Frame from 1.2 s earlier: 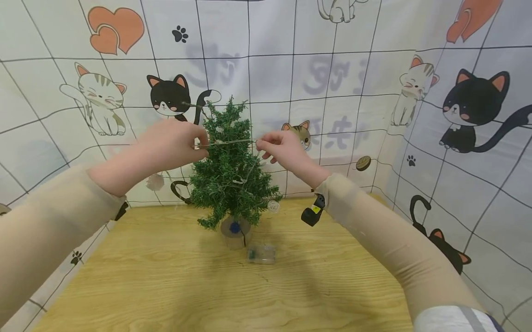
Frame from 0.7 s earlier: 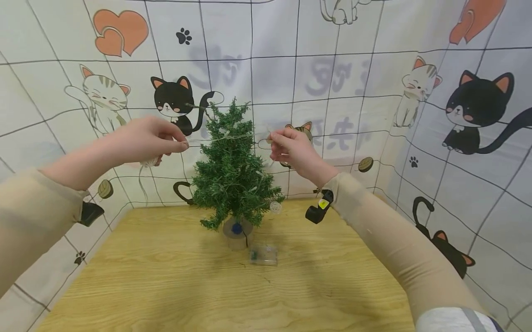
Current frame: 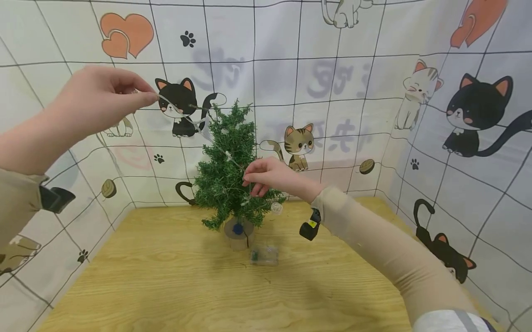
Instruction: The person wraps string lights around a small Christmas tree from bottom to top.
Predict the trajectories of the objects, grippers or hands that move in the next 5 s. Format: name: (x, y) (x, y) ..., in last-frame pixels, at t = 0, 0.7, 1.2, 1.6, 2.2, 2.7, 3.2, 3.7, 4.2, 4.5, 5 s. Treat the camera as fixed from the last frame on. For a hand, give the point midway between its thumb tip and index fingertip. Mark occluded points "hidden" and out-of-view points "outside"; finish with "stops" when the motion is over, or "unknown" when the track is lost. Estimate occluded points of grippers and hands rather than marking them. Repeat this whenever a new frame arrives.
string lights with white woven balls: (228, 155) (224, 153) (236, 145) (245, 149) (254, 148) (257, 142) (263, 133) (266, 138) (267, 136) (268, 135) (249, 170)
left hand: (158, 98) (159, 94) (163, 95) (193, 93) (208, 94) (189, 72) (211, 65) (222, 81) (236, 67) (229, 74) (194, 117)
right hand: (247, 177) (241, 177) (262, 160) (275, 168) (287, 167) (281, 164) (277, 164) (278, 161) (281, 158) (280, 160) (265, 171)

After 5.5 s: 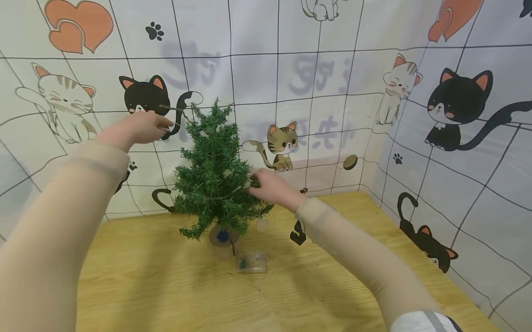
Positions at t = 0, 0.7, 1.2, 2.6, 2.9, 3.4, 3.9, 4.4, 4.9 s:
string lights with white woven balls: (224, 175) (225, 181) (224, 181) (211, 175) (211, 168) (213, 163) (212, 162) (222, 158) (228, 152)
left hand: (172, 125) (172, 132) (160, 147) (191, 154) (202, 148) (208, 147) (192, 144) (190, 135) (203, 123)
right hand: (251, 182) (252, 190) (252, 183) (224, 148) (209, 141) (214, 149) (229, 155) (241, 147) (246, 141)

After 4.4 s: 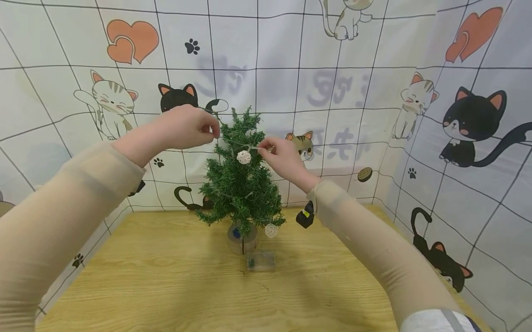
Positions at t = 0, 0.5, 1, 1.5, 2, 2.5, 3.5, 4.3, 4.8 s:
string lights with white woven balls: (244, 159) (249, 154) (252, 158) (257, 155) (268, 156) (266, 153) (255, 159) (251, 164) (251, 165)
left hand: (218, 136) (229, 126) (238, 124) (260, 108) (263, 102) (264, 100) (226, 128) (231, 144) (233, 146)
right hand: (261, 150) (266, 145) (267, 155) (266, 160) (281, 139) (272, 139) (266, 136) (272, 146) (273, 153)

